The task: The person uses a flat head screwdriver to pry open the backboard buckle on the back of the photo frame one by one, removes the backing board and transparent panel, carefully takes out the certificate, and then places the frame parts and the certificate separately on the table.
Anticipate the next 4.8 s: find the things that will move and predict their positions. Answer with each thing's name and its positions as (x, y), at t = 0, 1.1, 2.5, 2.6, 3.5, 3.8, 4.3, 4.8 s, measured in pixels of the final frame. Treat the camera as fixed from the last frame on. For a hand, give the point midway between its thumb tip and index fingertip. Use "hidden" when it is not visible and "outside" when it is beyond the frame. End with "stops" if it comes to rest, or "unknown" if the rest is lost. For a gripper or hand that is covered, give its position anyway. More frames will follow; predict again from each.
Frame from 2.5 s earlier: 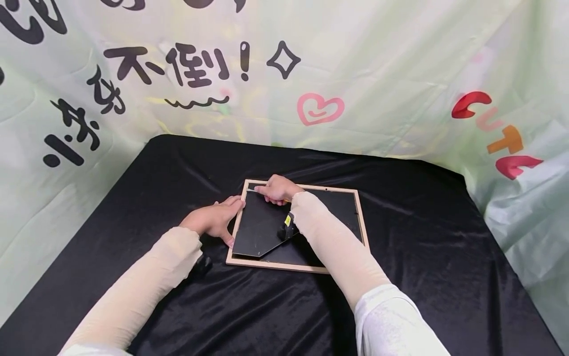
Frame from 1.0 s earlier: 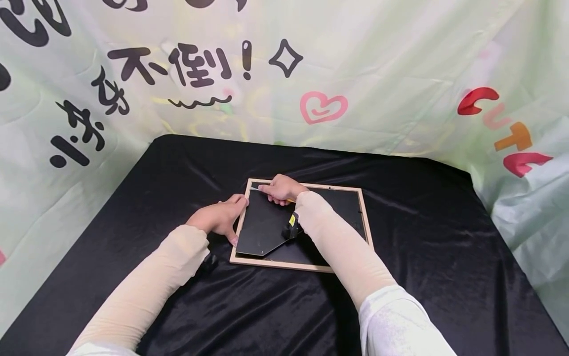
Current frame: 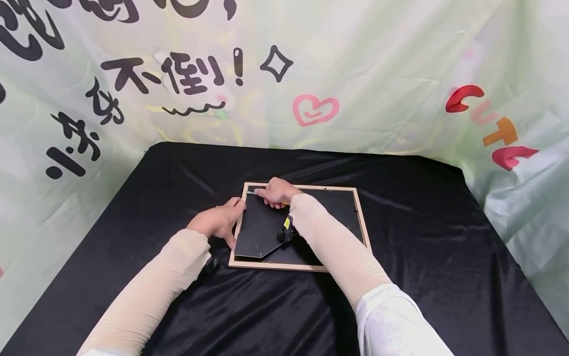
yellow-handled flat head screwdriver: (272, 199) (302, 196) (365, 219) (367, 223) (380, 239) (378, 234) (377, 229) (376, 228)
left hand: (245, 229) (247, 218) stops
right hand: (265, 198) (294, 194) (359, 215) (362, 219) (373, 233) (372, 230) (373, 227) (373, 225)

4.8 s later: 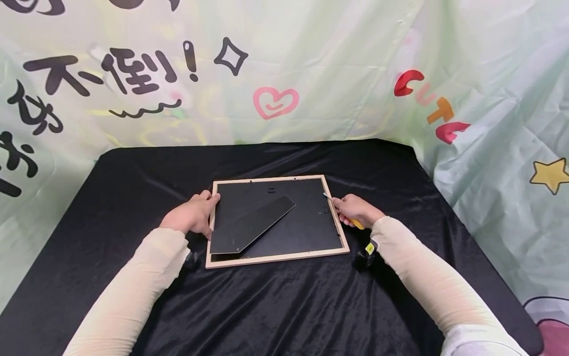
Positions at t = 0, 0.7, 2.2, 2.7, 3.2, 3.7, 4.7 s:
yellow-handled flat head screwdriver: (343, 212) (343, 211) (340, 211) (339, 210) (338, 209) (337, 207) (335, 203)

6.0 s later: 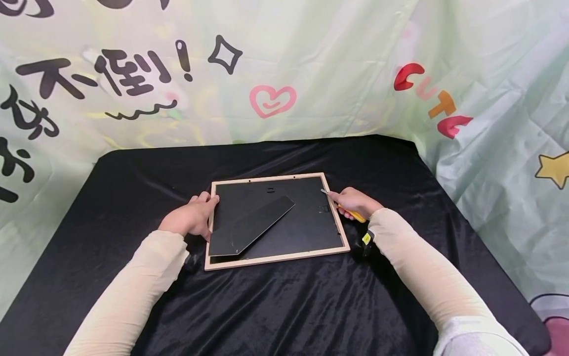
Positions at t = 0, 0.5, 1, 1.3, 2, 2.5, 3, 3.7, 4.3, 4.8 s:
yellow-handled flat head screwdriver: (343, 207) (343, 207) (344, 209) (347, 209) (356, 237) (358, 256) (357, 257) (358, 260) stops
right hand: (338, 203) (339, 202) (339, 202) (342, 206) (349, 230) (351, 247) (352, 247) (351, 246) (354, 248) (347, 248)

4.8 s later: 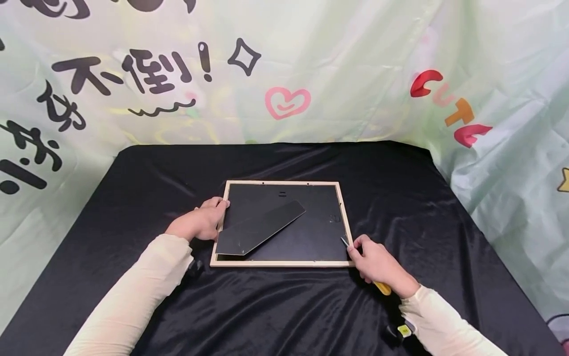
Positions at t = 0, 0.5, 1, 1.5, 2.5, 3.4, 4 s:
yellow-handled flat head screwdriver: (366, 267) (364, 262) (363, 262) (365, 263) (398, 237) stops
right hand: (356, 251) (355, 245) (357, 244) (357, 246) (397, 229) (352, 203) (286, 217)

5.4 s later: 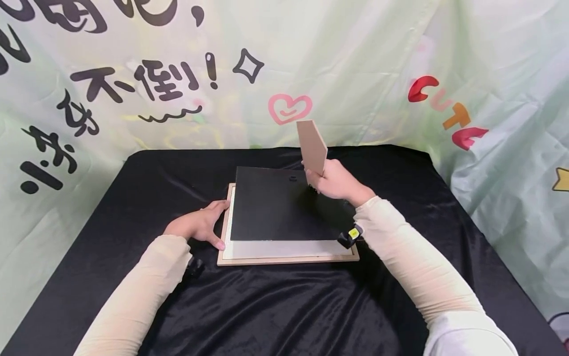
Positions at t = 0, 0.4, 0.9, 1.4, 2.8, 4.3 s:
black backing board with stand: (293, 204) (322, 190) (363, 178) (382, 166) (386, 172) (388, 174)
left hand: (231, 225) (231, 226) (231, 226) (231, 226) (232, 225) (257, 237)
right hand: (309, 168) (340, 151) (381, 144) (407, 140) (382, 176) (331, 237)

